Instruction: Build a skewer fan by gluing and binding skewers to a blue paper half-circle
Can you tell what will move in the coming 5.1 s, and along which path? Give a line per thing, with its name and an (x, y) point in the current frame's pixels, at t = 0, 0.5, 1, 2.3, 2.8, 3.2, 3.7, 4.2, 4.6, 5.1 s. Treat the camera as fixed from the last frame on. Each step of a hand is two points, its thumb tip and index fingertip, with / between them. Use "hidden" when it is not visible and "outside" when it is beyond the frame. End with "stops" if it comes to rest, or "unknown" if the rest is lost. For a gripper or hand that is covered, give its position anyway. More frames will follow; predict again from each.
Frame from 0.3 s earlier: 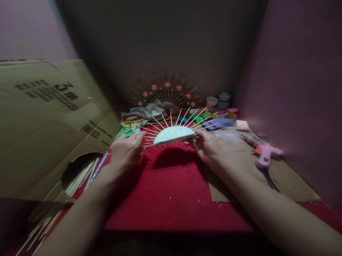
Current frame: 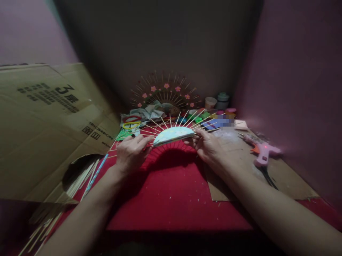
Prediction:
pink hot glue gun: (264, 151) (264, 151) (264, 151) (261, 148) (268, 154) (249, 145) (219, 144) (217, 144) stops
left hand: (153, 145)/(153, 138) (142, 136)/(145, 131) (154, 145)/(155, 143) (152, 144)/(152, 141) (153, 143)/(153, 141) stops
right hand: (193, 129)/(192, 128) (195, 129)/(195, 128) (189, 132)/(189, 130) (255, 150)/(270, 149) (262, 164)/(263, 157) (236, 170)/(232, 156) (213, 154)/(203, 134) (212, 154)/(204, 134) (210, 154)/(202, 134) (212, 155)/(203, 138)

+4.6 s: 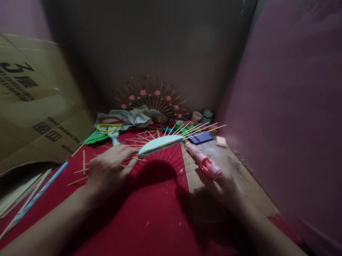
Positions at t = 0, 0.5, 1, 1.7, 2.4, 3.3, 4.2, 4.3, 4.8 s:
pink hot glue gun: (204, 161) (204, 163) (204, 163) (204, 163) (204, 163) (199, 166) stops

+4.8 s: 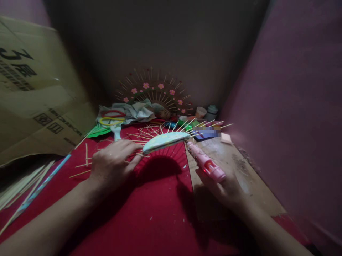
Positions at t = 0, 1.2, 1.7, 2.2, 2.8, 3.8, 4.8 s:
pink hot glue gun: (207, 164) (200, 167) (202, 166) (197, 168) (194, 171) (192, 171) (189, 174)
right hand: (200, 171)/(194, 151) (197, 175)/(189, 171) (198, 175)/(190, 166) (195, 177)/(186, 169) (192, 179)/(185, 175) (191, 178)/(186, 180) (189, 180)/(183, 176)

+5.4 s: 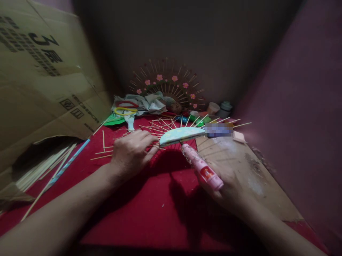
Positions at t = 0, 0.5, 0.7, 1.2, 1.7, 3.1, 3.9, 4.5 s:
pink hot glue gun: (203, 169) (202, 170) (198, 171) (200, 172) (194, 175) (193, 176) (191, 177) (190, 178)
right hand: (203, 172)/(193, 171) (202, 173)/(190, 165) (197, 175)/(189, 173) (199, 176)/(191, 173) (193, 179)/(185, 176) (193, 181)/(186, 179) (191, 182)/(189, 185) (189, 181)/(193, 189)

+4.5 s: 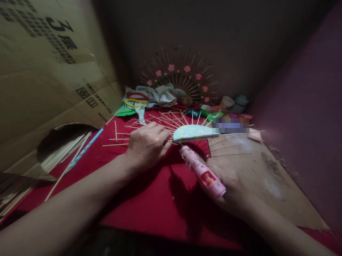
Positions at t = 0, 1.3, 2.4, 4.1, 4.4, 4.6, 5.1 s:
pink hot glue gun: (204, 173) (207, 172) (210, 168) (235, 158) (239, 157) (242, 156) (258, 153)
right hand: (203, 176)/(206, 185) (205, 176)/(203, 181) (208, 174)/(199, 170) (225, 164)/(216, 155) unknown

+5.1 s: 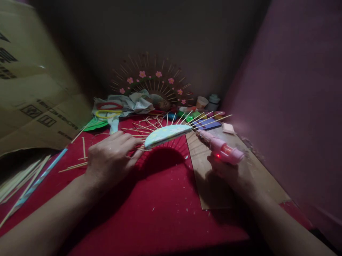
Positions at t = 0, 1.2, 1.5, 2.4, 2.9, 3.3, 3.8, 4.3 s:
skewer fan with blue paper half-circle: (167, 135) (163, 131) (162, 131) (153, 115) (161, 117) (159, 122) (166, 121) (174, 119)
pink hot glue gun: (220, 148) (234, 157) (250, 164) stops
thin tan binding strip: hidden hidden hidden hidden (158, 159) (163, 149) (168, 137) (175, 123)
left hand: (142, 147)/(141, 146) (137, 144)/(137, 140) (134, 143)/(135, 139) (117, 125)/(115, 130) (142, 155)/(149, 152) unknown
right hand: (210, 155)/(202, 136) (235, 165)/(237, 158) (202, 137)/(202, 128) (184, 105)/(181, 105) (187, 109)/(185, 109) (188, 115)/(186, 113) (189, 120)/(189, 115) (191, 122)/(191, 116)

